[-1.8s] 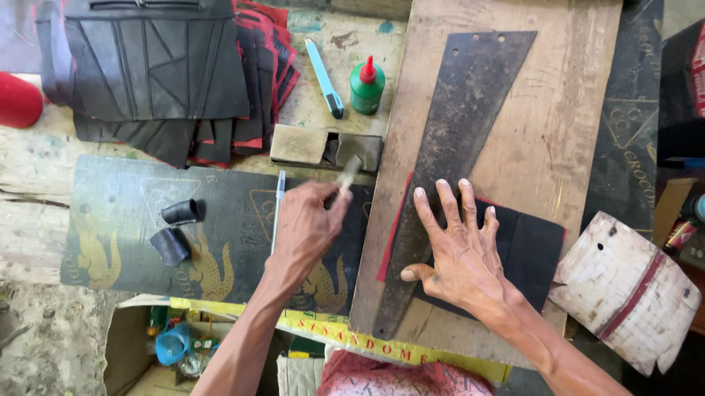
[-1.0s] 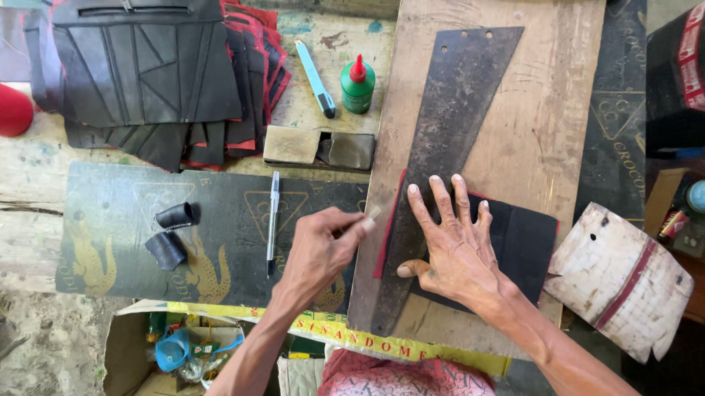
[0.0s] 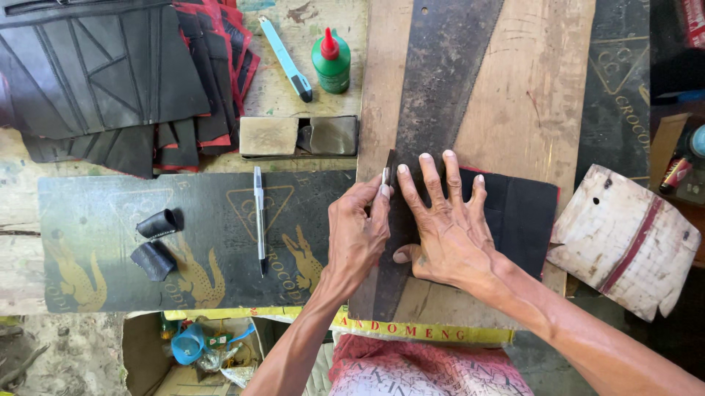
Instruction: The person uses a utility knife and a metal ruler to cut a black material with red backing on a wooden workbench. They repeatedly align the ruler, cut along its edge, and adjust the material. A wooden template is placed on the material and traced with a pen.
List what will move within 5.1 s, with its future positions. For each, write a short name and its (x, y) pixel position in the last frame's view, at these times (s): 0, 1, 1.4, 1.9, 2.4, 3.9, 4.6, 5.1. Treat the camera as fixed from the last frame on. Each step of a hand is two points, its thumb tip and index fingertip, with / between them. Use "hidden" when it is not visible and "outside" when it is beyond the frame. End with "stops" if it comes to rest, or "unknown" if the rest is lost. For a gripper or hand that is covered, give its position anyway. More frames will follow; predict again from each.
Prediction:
metal utility knife: (387, 178) (392, 179) (390, 191) (383, 228) (376, 266) (374, 283) (363, 330) (342, 326)
rusty saw blade used as ruler: (435, 116) (431, 135) (432, 138) (426, 144) (420, 156) (407, 160) (418, 155) (418, 155)
plain black panel with red backing: (498, 220) (498, 220) (498, 220) (498, 220) (498, 220) (498, 220) (497, 228) (465, 233)
left hand: (385, 189)/(389, 172) (389, 187)/(394, 182) (388, 201)/(396, 194) (384, 236)/(388, 233) (375, 282)/(381, 265) (374, 300)/(375, 280) (382, 325)/(362, 310) (362, 322)/(351, 311)
right hand: (402, 258)/(399, 167) (402, 259)/(402, 169) (403, 262)/(402, 168) (399, 260)/(401, 166) (396, 261)/(398, 170) (394, 257)/(396, 169) (399, 255)/(411, 173) (447, 228)/(469, 157)

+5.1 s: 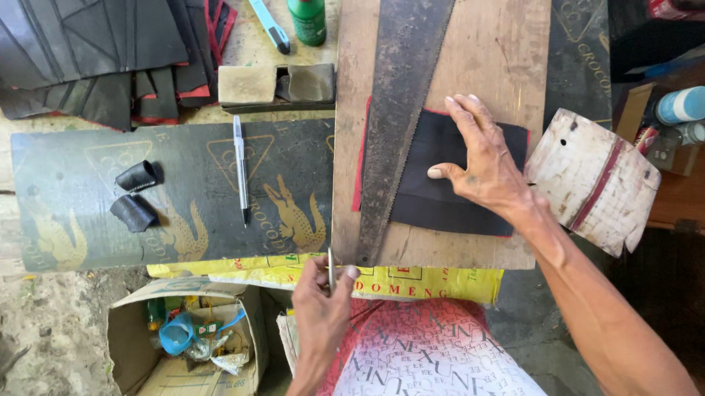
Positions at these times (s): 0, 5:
black zippered panel with red backing: (88, 29) outside
right hand: (430, 174)/(449, 101) outside

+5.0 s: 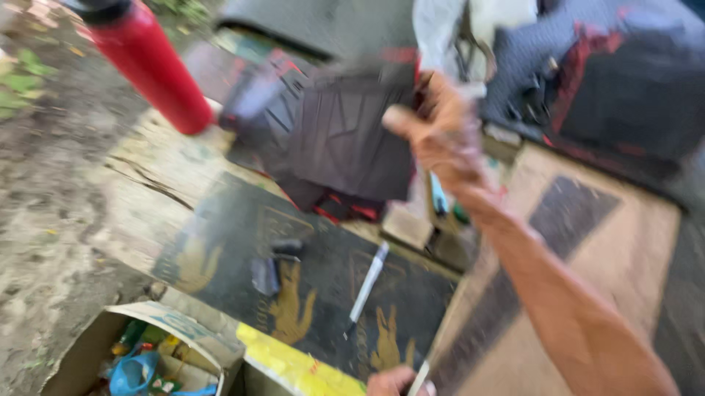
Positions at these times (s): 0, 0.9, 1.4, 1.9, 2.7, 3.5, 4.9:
black zippered panel with red backing: (355, 130) (521, 306) stops
pale template with red stripe: hidden outside outside outside (537, 349) (535, 348) (528, 348)
right hand: (390, 119)/(405, 91) (583, 374)/(617, 345) outside outside (570, 388)/(582, 376) (565, 385)/(578, 372) (568, 386)/(572, 371)

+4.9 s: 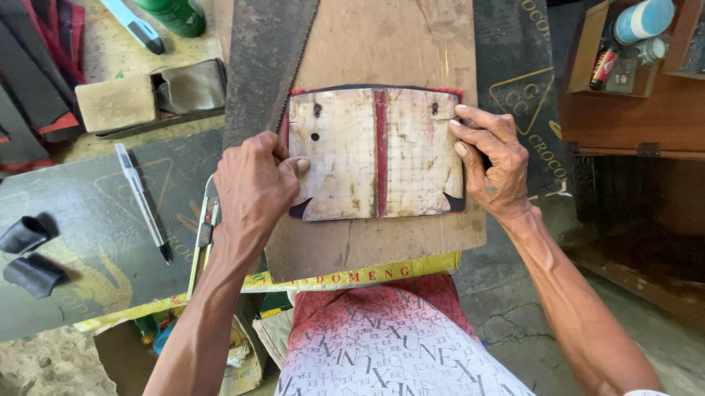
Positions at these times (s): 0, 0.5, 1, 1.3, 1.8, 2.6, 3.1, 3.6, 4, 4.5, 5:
pale template with red stripe: (376, 154) (384, 153) (390, 147) (388, 148) (374, 133) (364, 130) (344, 133) (344, 132) (377, 134) (397, 129) (403, 128)
left hand: (302, 161)/(284, 163) (304, 162)/(287, 164) (306, 159)/(291, 160) (307, 160)/(291, 162) (306, 156)/(288, 157) (323, 220)/(320, 193) (363, 206)/(346, 166) (367, 197)/(343, 157) (360, 185)/(347, 138) (357, 173)/(362, 126) (364, 167)/(366, 120)
right hand: (460, 143)/(454, 126) (493, 146)/(466, 127) (489, 141)/(468, 125) (477, 144)/(466, 125) (419, 160)/(394, 98) (374, 166)/(369, 97) (379, 167)/(365, 99) (372, 162)/(365, 97) (379, 183)/(364, 100) (370, 176)/(382, 98) (372, 172)/(385, 93)

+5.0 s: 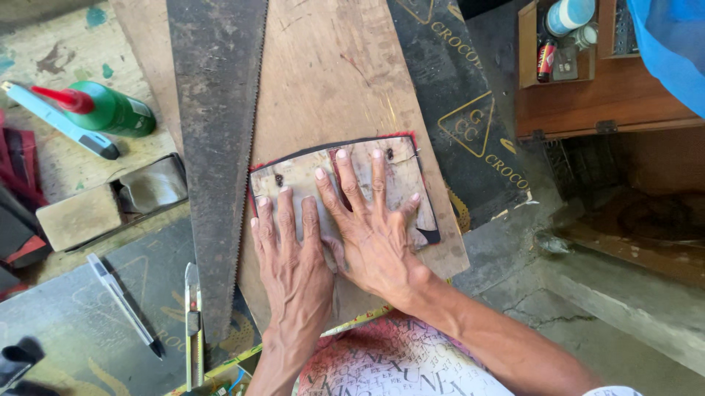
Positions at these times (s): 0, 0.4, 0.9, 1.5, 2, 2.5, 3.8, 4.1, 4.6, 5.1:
pale template with red stripe: (339, 206) (338, 219) (331, 223) (324, 218) (334, 218) (318, 225) (330, 215) stops
clear ballpoint pen: (125, 306) (125, 306) (125, 306) (111, 234) (286, 202) (397, 182) (448, 210) (454, 223) (457, 212) (450, 197)
left hand: (318, 241)/(308, 199) (323, 257)/(298, 207) (153, 351)/(111, 358) (143, 252)/(135, 251) (246, 232)/(241, 237) (397, 227)/(401, 217) (405, 228)/(400, 193) (424, 239)/(439, 233) (422, 229)/(422, 226) (437, 222)/(432, 219)
right hand: (329, 240)/(318, 171) (334, 261)/(303, 189) (304, 273)/(282, 198) (303, 269)/(281, 188) (307, 270)/(281, 190) (280, 281)/(273, 222) (290, 271)/(291, 218) (291, 271)/(292, 218) (292, 270)/(293, 215) (290, 267)/(292, 210)

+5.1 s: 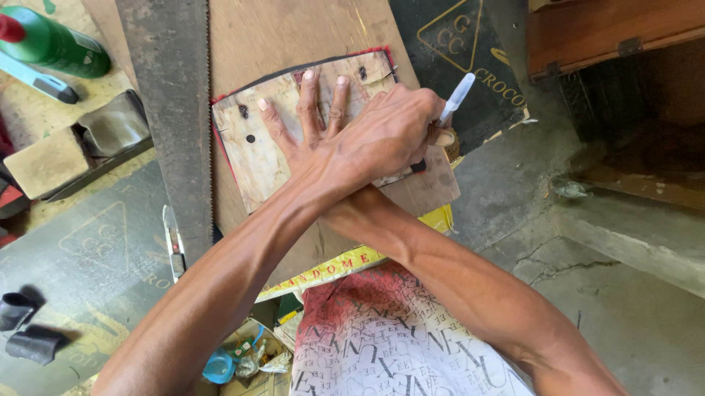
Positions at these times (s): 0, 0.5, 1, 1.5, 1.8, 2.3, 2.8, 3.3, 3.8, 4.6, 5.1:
pale template with red stripe: (315, 132) (315, 131) (314, 131) (312, 131) (313, 142) (311, 139) (311, 138) (312, 144) (311, 142) (311, 146) (302, 143)
clear ballpoint pen: (452, 105) (440, 87) (447, 102) (441, 56) (377, 5) (416, 15) (413, 3) (382, 0) outside (225, 33) (216, 85)
left hand: (434, 132)/(430, 131) (441, 122)/(427, 120) (435, 131)/(430, 123) (419, 95)/(414, 95) (400, 23)/(389, 37) (414, 58)/(398, 60) (405, 49)/(397, 45) (384, 37)/(380, 34) (396, 27)/(387, 19) (272, 36)/(282, 35) (256, 72)/(264, 73)
right hand: (275, 192)/(270, 129) (273, 190)/(268, 125) (274, 190)/(268, 123) (275, 190)/(271, 123) (293, 176)/(277, 121) (293, 168)/(265, 109) (289, 168)/(262, 104) (292, 188)/(278, 140) (298, 189)/(288, 150) (308, 198)/(305, 104) (297, 183)/(291, 98)

